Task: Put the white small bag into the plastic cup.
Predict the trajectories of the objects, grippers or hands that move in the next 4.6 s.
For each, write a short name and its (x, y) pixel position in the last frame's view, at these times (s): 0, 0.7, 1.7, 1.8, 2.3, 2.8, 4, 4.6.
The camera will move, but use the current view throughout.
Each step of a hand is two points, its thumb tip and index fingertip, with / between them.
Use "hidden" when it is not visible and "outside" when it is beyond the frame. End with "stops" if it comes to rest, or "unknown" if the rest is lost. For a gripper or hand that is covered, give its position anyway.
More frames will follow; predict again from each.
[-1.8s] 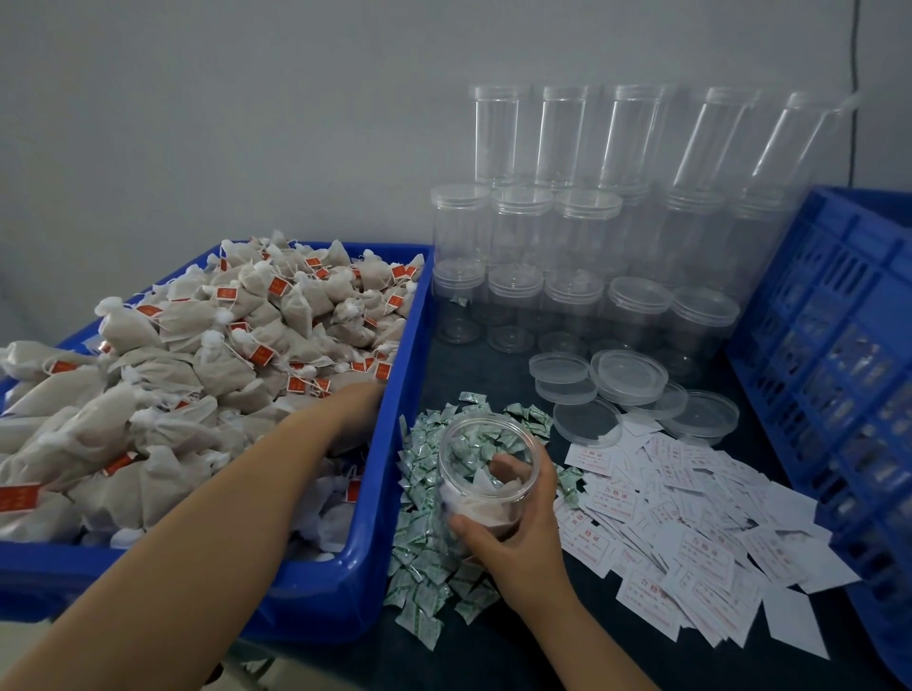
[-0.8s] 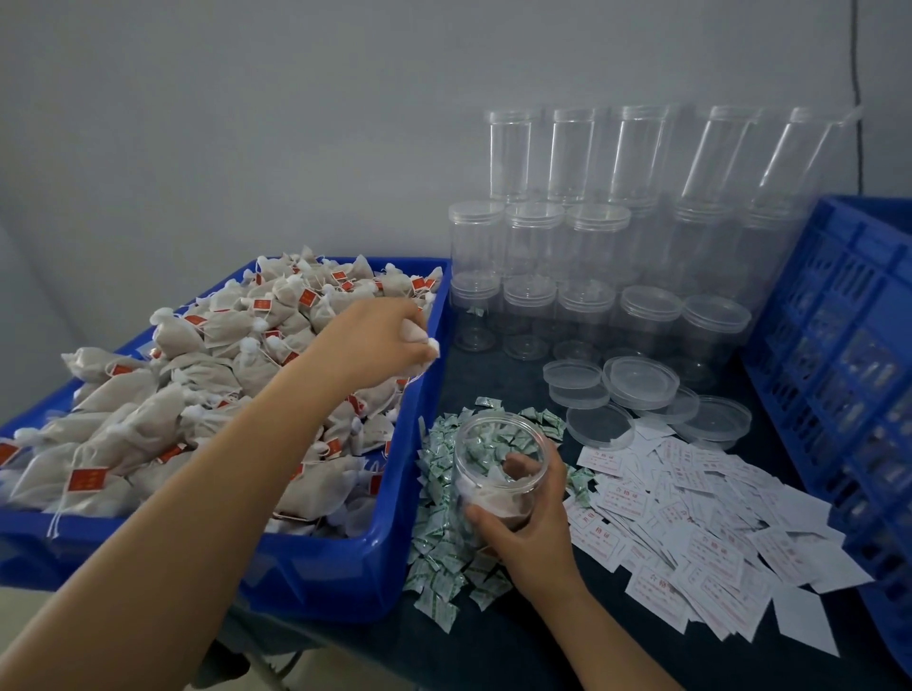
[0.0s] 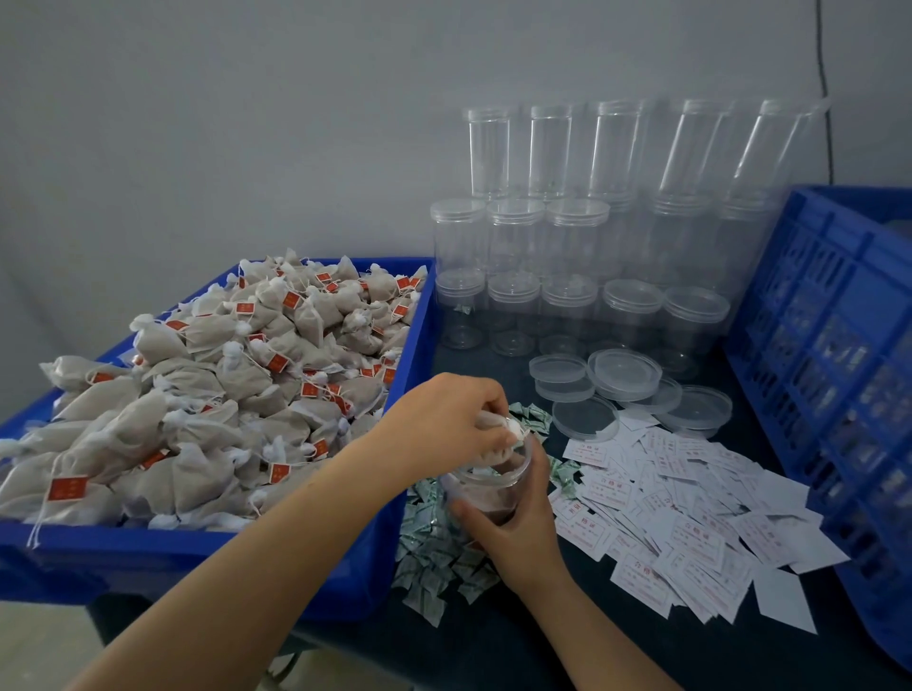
white cloth sachet with red tag: (497, 440) (490, 469) (491, 471) (491, 469) (491, 471) (495, 468) hidden hidden
white cloth sachet with red tag: hidden hidden hidden hidden hidden hidden (480, 332) (517, 460)
left hand: (514, 426)/(507, 414) (504, 420)/(497, 414) (391, 391)/(393, 391) (390, 391)/(391, 400) (379, 394)/(376, 384) (367, 373)/(366, 373) (477, 300)/(495, 300) (496, 427)/(516, 432)
right hand: (443, 500)/(521, 423) (444, 505)/(520, 428) (443, 517)/(515, 430) (443, 517)/(516, 432) (437, 516)/(514, 427) (464, 506)/(515, 425) (471, 481)/(488, 462) (517, 496)/(556, 413)

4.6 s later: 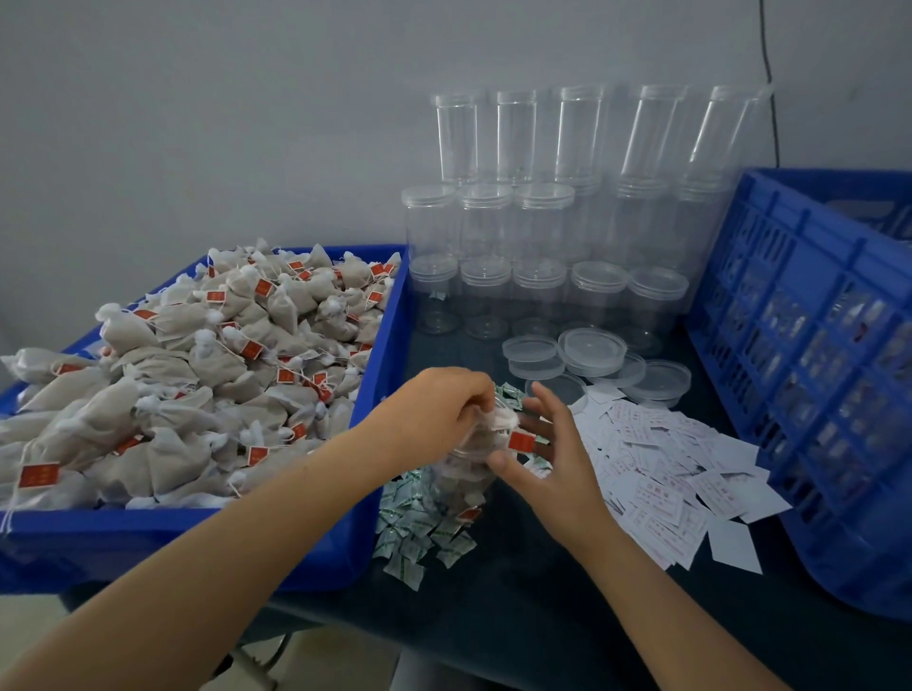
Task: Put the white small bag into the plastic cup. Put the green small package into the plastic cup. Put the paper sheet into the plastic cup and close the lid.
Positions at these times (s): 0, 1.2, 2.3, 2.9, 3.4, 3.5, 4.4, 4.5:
clear plastic jar: (470, 463) (560, 452) (565, 466) (564, 465) (568, 481) (571, 485) (713, 473) (737, 489)
white cloth sachet with red tag: (489, 430) (561, 458) (565, 474) (563, 475) (564, 490) (566, 493) (707, 492) (733, 506)
small green packet: hidden hidden hidden (503, 370) (584, 461) (601, 463) (739, 478) (756, 489)
left hand: (468, 399)/(487, 404) (472, 389)/(474, 381) (459, 421)/(438, 413) (501, 349)/(500, 322) (562, 419)/(594, 412) (559, 432)/(594, 425) (605, 408)/(604, 399) (638, 429)/(630, 411)
right hand: (488, 461)/(524, 384) (522, 506)/(580, 417) (525, 522)/(594, 437) (526, 520)/(586, 432) (525, 513)/(580, 430) (524, 512)/(583, 429) (660, 528)/(743, 441) (692, 543)/(769, 455)

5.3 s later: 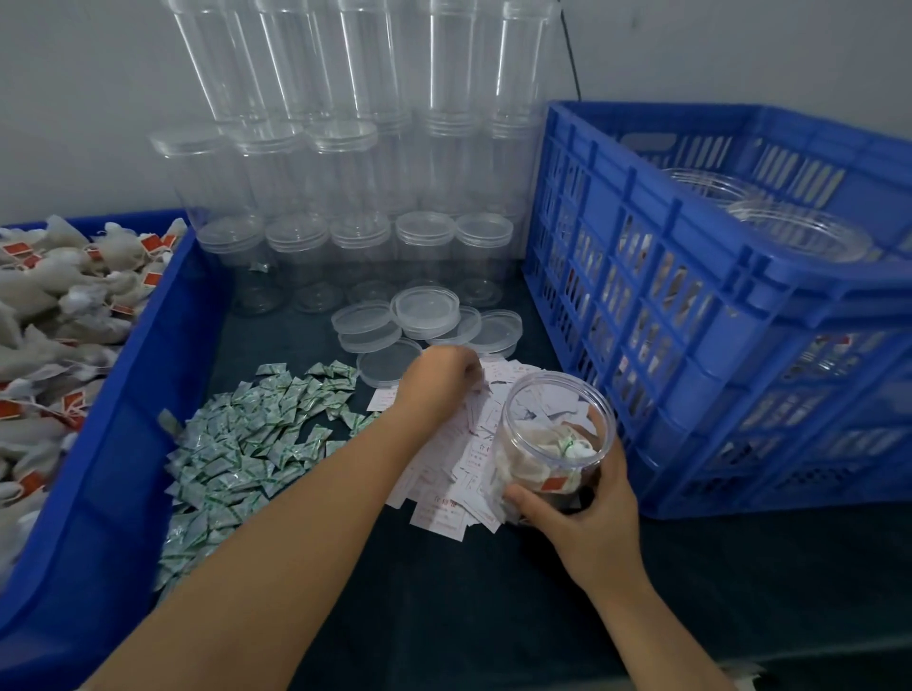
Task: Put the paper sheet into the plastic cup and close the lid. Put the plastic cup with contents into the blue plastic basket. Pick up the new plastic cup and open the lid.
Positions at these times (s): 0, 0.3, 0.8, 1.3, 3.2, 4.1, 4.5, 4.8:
clear plastic jar: (551, 443) (552, 441) (555, 451) (556, 452) (684, 123) (647, 161) (647, 161) hidden
white cloth sachet with red tag: (549, 460) (547, 458) (547, 464) (545, 469) (674, 125) hidden hidden hidden
white printed paper slip: (483, 378) (491, 321) (562, 417) (572, 430) hidden hidden hidden hidden
left hand: (473, 364)/(473, 369) (468, 302)/(487, 290) (553, 420)/(567, 418) (525, 401)/(559, 440) (534, 266)/(533, 237) (517, 310)/(521, 296) (450, 260)/(452, 243) (279, 258)/(286, 237)
right hand: (509, 501)/(577, 405) (500, 494)/(574, 405) (510, 501)/(569, 411) (507, 501)/(570, 408) (650, 106)/(702, 83) (616, 141)/(665, 122) (459, 49)/(499, 22) (309, 121)/(357, 80)

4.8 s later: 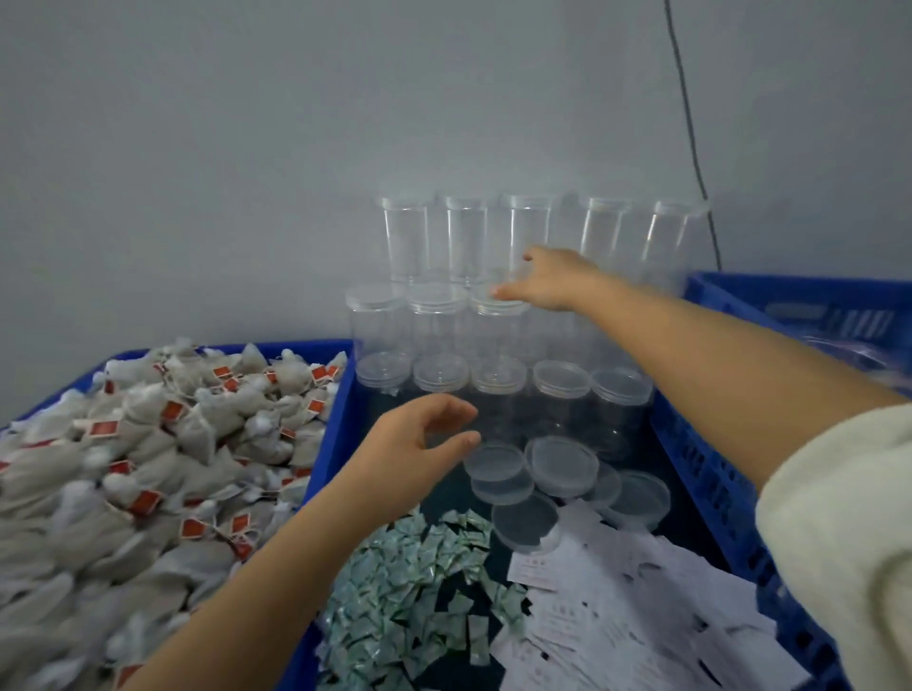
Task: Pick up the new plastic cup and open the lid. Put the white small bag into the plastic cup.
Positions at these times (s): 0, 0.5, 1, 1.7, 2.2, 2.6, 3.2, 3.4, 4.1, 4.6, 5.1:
clear plastic jar: (499, 335) (497, 332) (500, 332) (471, 485) (480, 565) (479, 603) (459, 543) (446, 519) (440, 506) (450, 526) (442, 589)
translucent round jar lid: (497, 298) (495, 295) (499, 295) (517, 488) (537, 570) (551, 581) (628, 500) (613, 548) (558, 453) (557, 468) (557, 468)
left hand: (474, 433)/(479, 412) (453, 453)/(460, 438) (455, 457)/(461, 431) (445, 578)/(443, 460) (463, 643)/(478, 513) (497, 688)/(491, 536) (458, 607)/(462, 497) (450, 576)/(434, 469) (462, 561)/(411, 446) (485, 583)/(433, 473) (372, 649)/(402, 501)
right hand: (487, 295)/(523, 258) (471, 311)/(510, 281) (476, 311)/(520, 275) (488, 451)/(472, 496) (513, 519)/(500, 557) (570, 666)/(500, 524) (607, 551)/(630, 456) (584, 583)/(617, 511) (532, 463)/(588, 427) (467, 565)/(500, 453) (406, 657)/(467, 520)

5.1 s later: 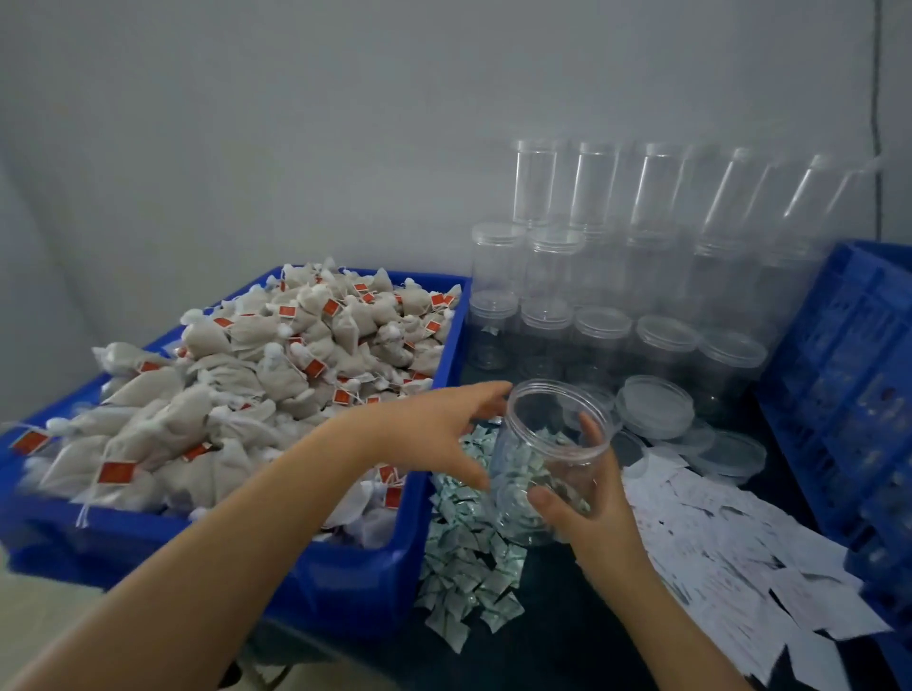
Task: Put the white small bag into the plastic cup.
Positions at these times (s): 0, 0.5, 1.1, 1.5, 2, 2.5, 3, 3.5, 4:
clear plastic jar: (547, 463) (507, 518) stops
white cloth sachet with red tag: hidden hidden hidden (397, 355) (514, 490) (499, 561) stops
left hand: (494, 484)/(523, 389) (305, 416)/(302, 384) (294, 372)/(292, 359) (392, 342)/(403, 346) (516, 469)/(510, 473) (503, 441)/(495, 420) (351, 415)/(360, 387) (329, 425)/(339, 415) (358, 374)/(363, 381)
right hand: (520, 493)/(577, 412) (486, 568)/(535, 475) (486, 567)/(535, 474) (488, 567)/(536, 473) (485, 565)/(524, 471) (486, 563)/(535, 473) (484, 560)/(529, 473) (484, 571)/(528, 474) (486, 568)/(529, 471)

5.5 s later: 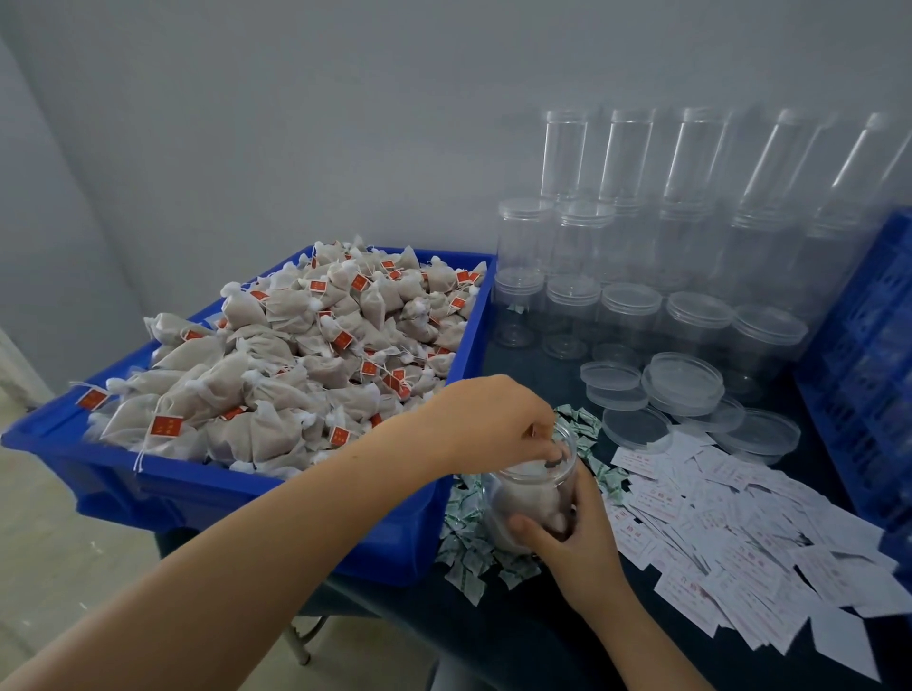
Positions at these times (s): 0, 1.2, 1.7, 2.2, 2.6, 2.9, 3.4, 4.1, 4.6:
white cloth sachet with red tag: (530, 482) (529, 485) (527, 487) (531, 495) (533, 499) stops
white cloth sachet with red tag: hidden hidden (384, 345) (505, 349) (536, 440) (525, 460) (518, 476) stops
white cloth sachet with red tag: hidden hidden hidden hidden hidden hidden hidden (313, 330) (350, 325)
left hand: (556, 435)/(538, 440) (350, 353)/(352, 334) (368, 336)/(371, 326) (504, 339)/(500, 339) (535, 415)/(534, 415) (524, 425)/(525, 425) (499, 379)/(489, 373) (315, 340)/(317, 302) (358, 303)/(342, 291)

